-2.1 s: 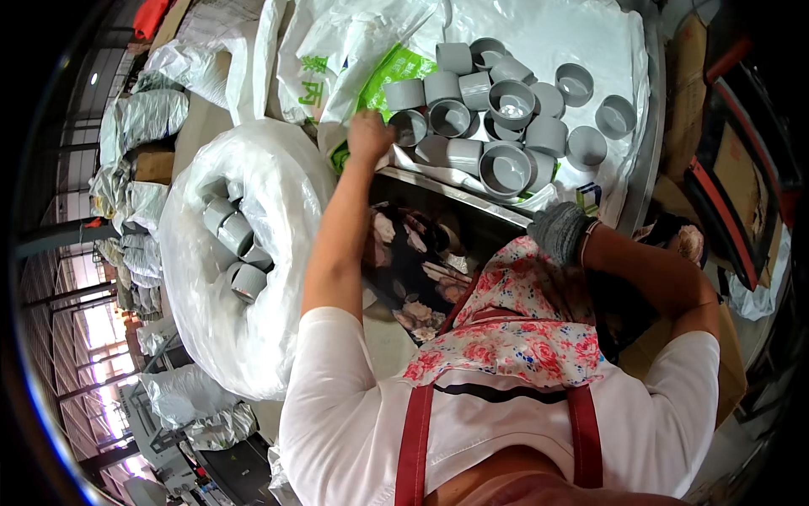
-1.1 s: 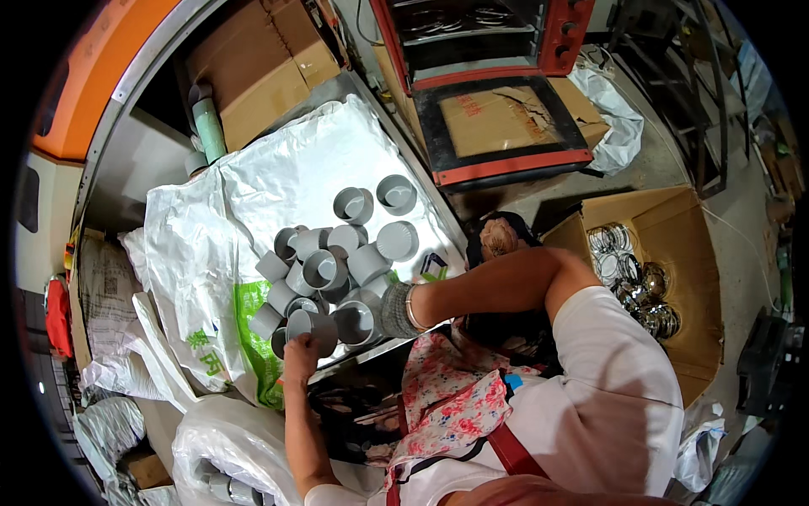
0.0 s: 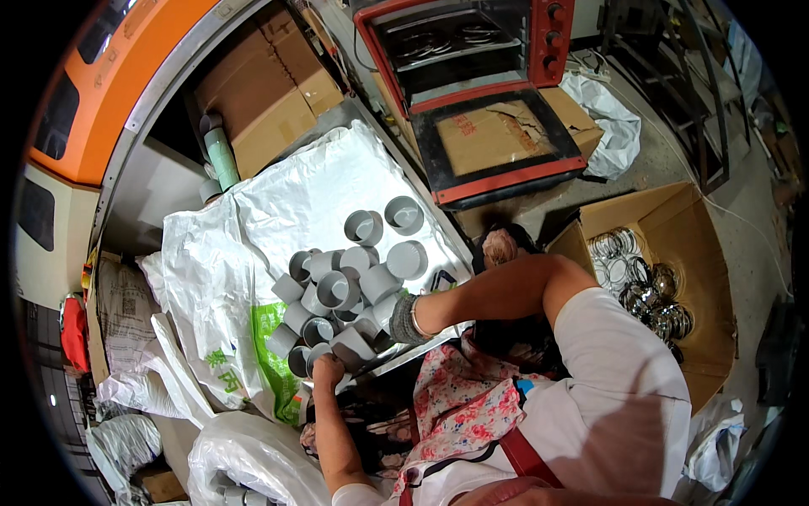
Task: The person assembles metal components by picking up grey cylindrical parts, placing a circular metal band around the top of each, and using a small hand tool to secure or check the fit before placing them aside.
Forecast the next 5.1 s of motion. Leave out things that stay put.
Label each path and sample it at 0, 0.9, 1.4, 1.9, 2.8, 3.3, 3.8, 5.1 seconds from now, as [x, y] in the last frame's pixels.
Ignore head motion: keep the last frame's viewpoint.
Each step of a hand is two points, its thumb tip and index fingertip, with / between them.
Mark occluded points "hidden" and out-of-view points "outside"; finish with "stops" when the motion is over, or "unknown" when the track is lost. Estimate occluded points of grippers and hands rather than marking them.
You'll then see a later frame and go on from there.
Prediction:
grey ribbed pot: [321, 358] [320, 358] [320, 359] [322, 359] [312, 332] [370, 326] [387, 322] [387, 342]
grey ribbed pot: [303, 264] [303, 264] [303, 264] [303, 264] [303, 264] [303, 264] [294, 269] [291, 282]
left hand: [338, 359]/[336, 361] [336, 355]/[334, 354] [337, 356]/[335, 356] [338, 356]/[336, 357] [318, 339]/[316, 335] [373, 340]/[370, 328] [403, 344]/[403, 340] [407, 349]/[408, 346]
right hand: [416, 331]/[413, 329] [415, 332]/[411, 329] [421, 329]/[417, 327] [421, 331]/[420, 327] [383, 294]/[377, 280] [377, 289]/[363, 276] [286, 291]/[295, 268] [356, 349]/[343, 349]

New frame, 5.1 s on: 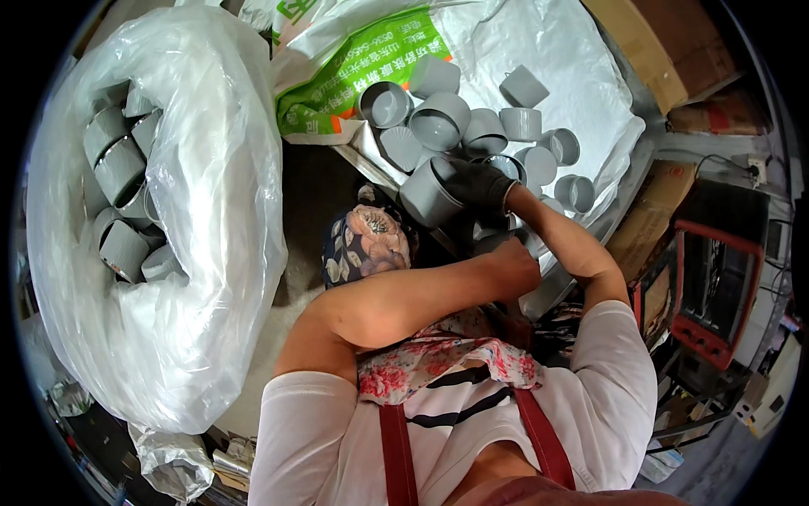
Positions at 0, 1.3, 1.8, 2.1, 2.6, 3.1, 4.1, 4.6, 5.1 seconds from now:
grey ribbed pot: [503, 253] [507, 260] [506, 258] [500, 258] [504, 259] [517, 291] [508, 259] [519, 267] [515, 278]
grey ribbed pot: [435, 78] [435, 78] [435, 78] [435, 78] [435, 78] [435, 78] [465, 78] [427, 71] [405, 90]
grey ribbed pot: [561, 147] [561, 147] [561, 147] [561, 147] [571, 145] [530, 226] hidden hidden hidden
grey ribbed pot: [521, 124] [554, 144] [552, 225] [545, 212] [545, 212] hidden hidden hidden hidden
grey ribbed pot: [523, 87] [549, 112] [577, 267] [541, 280] [541, 280] [541, 280] hidden hidden hidden
left hand: [510, 286]/[511, 283] [502, 296]/[502, 292] [495, 290]/[495, 289] [492, 295]/[490, 292] [498, 298]/[498, 294] [499, 302]/[503, 298] [519, 289]/[520, 287] [516, 286]/[517, 284] [501, 295]/[502, 286]
right hand: [450, 186]/[441, 164] [556, 112]/[566, 119] [563, 238]/[570, 228] [573, 177]/[578, 165] [571, 170]/[575, 164] [552, 261]/[540, 227] [455, 106]/[466, 86] [461, 103]/[448, 86] [441, 122]/[432, 89]

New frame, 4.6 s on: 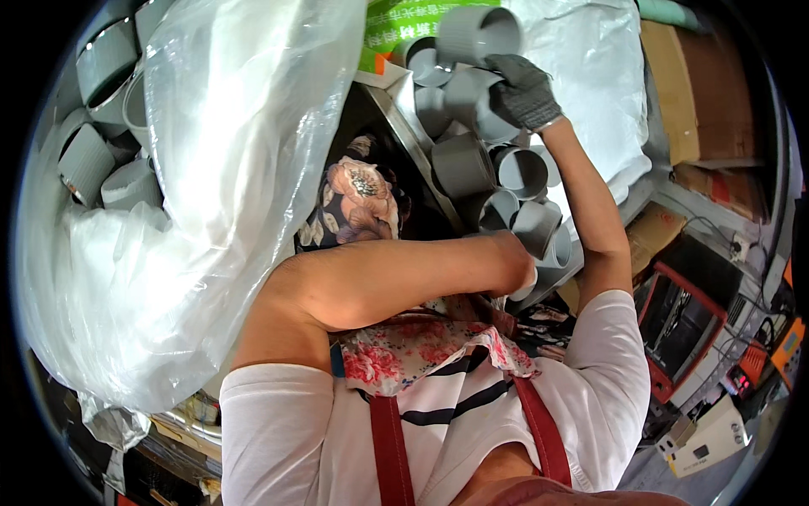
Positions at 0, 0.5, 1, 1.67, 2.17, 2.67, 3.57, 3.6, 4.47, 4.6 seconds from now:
grey ribbed pot: [506, 263] [500, 274] [480, 270] [474, 253] [467, 261] stops
grey ribbed pot: [478, 35] [442, 47] stops
grey ribbed pot: [480, 101] [462, 101] [486, 108] hidden hidden hidden hidden hidden hidden hidden
left hand: [498, 282]/[499, 280] [482, 288]/[483, 278] [481, 273]/[482, 267] [461, 256]/[456, 244] [441, 285]/[449, 271] [444, 288]/[452, 275] [436, 288]/[440, 280] stops
right hand: [496, 80]/[488, 58] [465, 91]/[466, 55] [576, 172]/[584, 157] [650, 332]/[654, 330] [665, 324]/[665, 323] [658, 317]/[661, 316] [674, 298]/[680, 296] [676, 292]/[681, 289] [679, 294]/[677, 294] [680, 292]/[677, 294]

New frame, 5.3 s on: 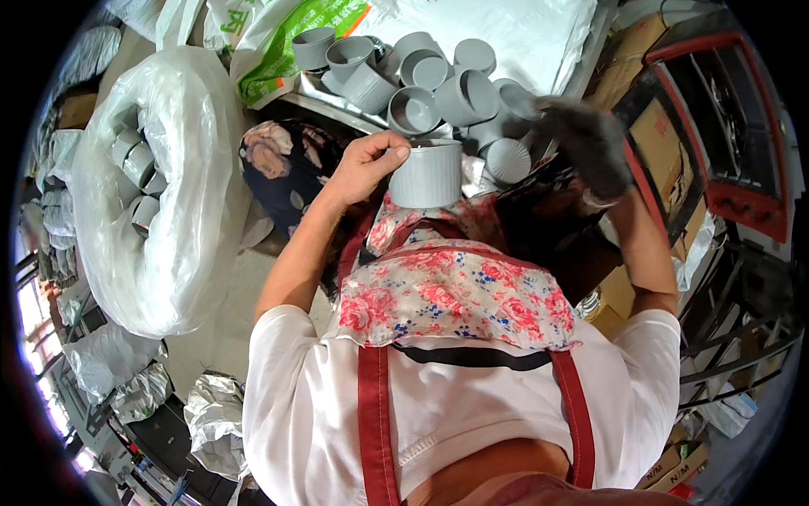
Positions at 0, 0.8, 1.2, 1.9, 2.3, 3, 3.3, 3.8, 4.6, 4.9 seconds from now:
grey ribbed pot: [426, 173] [389, 234] [380, 235] [376, 279] [378, 284] [370, 291] [352, 272] [367, 230] [411, 199] [417, 184]
shiny metal band: hidden [389, 202] [380, 229] [376, 276] [377, 282] [369, 289] [351, 271] hidden hidden hidden
left hand: [405, 152]/[406, 155] [365, 200]/[374, 197] [337, 210]/[370, 199] [356, 235]/[357, 241] [366, 238]/[352, 251] [360, 243]/[347, 255] [332, 212]/[353, 226] [346, 202]/[374, 179] [379, 223]/[371, 211] [396, 197]/[390, 197]
right hand: [548, 120]/[537, 108] [422, 215]/[418, 208] [415, 207]/[413, 193] [391, 232]/[399, 232] [392, 235]/[398, 236] [380, 239]/[386, 237] [380, 247]/[370, 227] [660, 123]/[658, 122] [731, 132]/[734, 136] [732, 143]/[733, 146]

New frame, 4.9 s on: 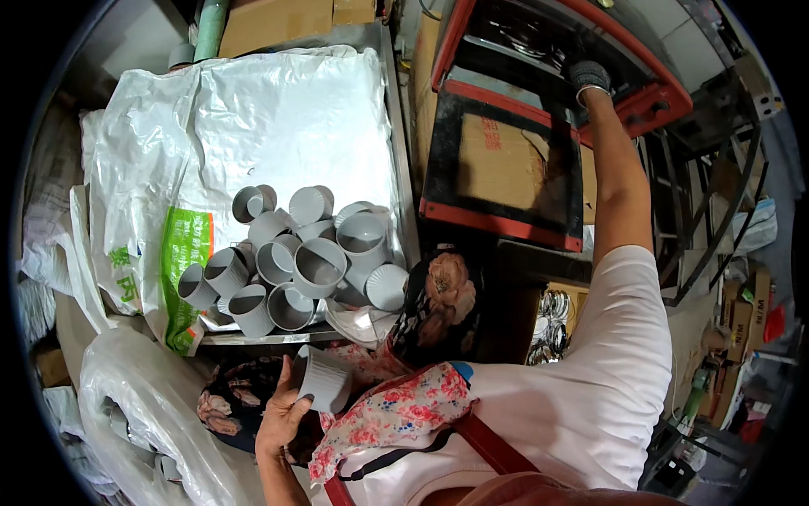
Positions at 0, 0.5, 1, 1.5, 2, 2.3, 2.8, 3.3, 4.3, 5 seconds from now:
grey ribbed pot: [322, 378] [322, 374] [319, 365] [315, 364] [336, 413] [328, 439] [316, 452] [324, 466] [163, 473] hidden
grey ribbed pot: [291, 306] [291, 306] [291, 306] [291, 306] [291, 306] [291, 306] [291, 306] [291, 306] [286, 298] [329, 358]
shiny metal band: hidden hidden hidden hidden [325, 395] [311, 423] [303, 437] [323, 465] [159, 465] hidden
left hand: [313, 403]/[313, 398] [318, 396]/[321, 393] [307, 383]/[309, 380] [311, 386]/[311, 382] [329, 389]/[315, 377] [326, 412]/[315, 386] [294, 404]/[300, 383] [298, 426]/[308, 421] [258, 398]/[258, 393] [304, 363]/[310, 367]
right hand: [572, 62]/[575, 63] [555, 38]/[557, 37] [571, 47]/[574, 46] [572, 46]/[576, 46] [373, 360]/[356, 350] [356, 399]/[341, 386] [349, 422]/[345, 411] [344, 411]/[339, 397] [296, 313]/[294, 304] [550, 62]/[553, 59]

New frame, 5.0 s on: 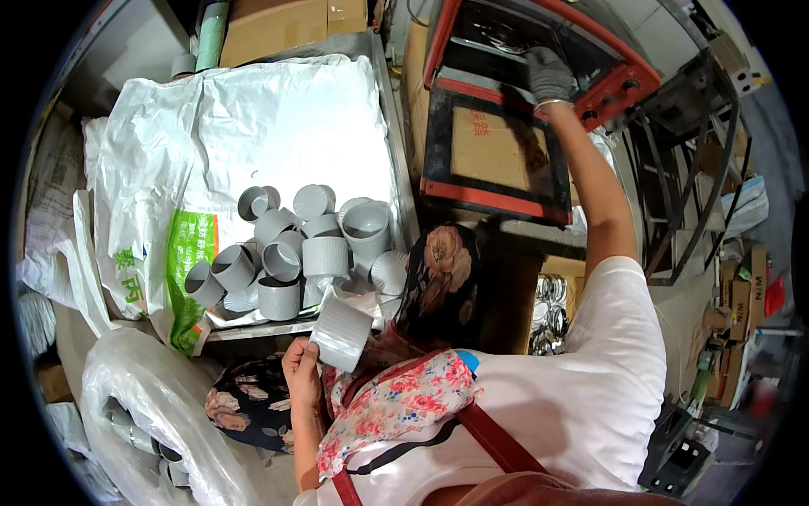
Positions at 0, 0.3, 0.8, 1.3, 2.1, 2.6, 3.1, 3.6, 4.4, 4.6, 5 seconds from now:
grey ribbed pot: [341, 333] [346, 329] [351, 332] [349, 344] [348, 329] [347, 358] [342, 401] [337, 413] [344, 441] [277, 441] hidden
shiny metal band: hidden hidden hidden hidden hidden [375, 290] [334, 367] [332, 384] [353, 428] [264, 439] hidden
left hand: [315, 343]/[321, 348] [313, 342]/[318, 351] [319, 340]/[324, 352] [317, 350]/[323, 361] [318, 337]/[319, 355] [330, 342]/[326, 343] [322, 383]/[317, 371] [308, 391]/[315, 372] [309, 406]/[316, 409] [223, 455]/[224, 432] [210, 457]/[207, 435]
right hand: [530, 56]/[532, 54] [546, 59]/[548, 53] [552, 57]/[556, 56] [541, 52]/[543, 52] [541, 38]/[550, 38] [405, 283]/[391, 271] [364, 362]/[352, 354] [367, 386]/[359, 379] [357, 398]/[334, 395] [333, 329]/[326, 313] [381, 267]/[375, 250]

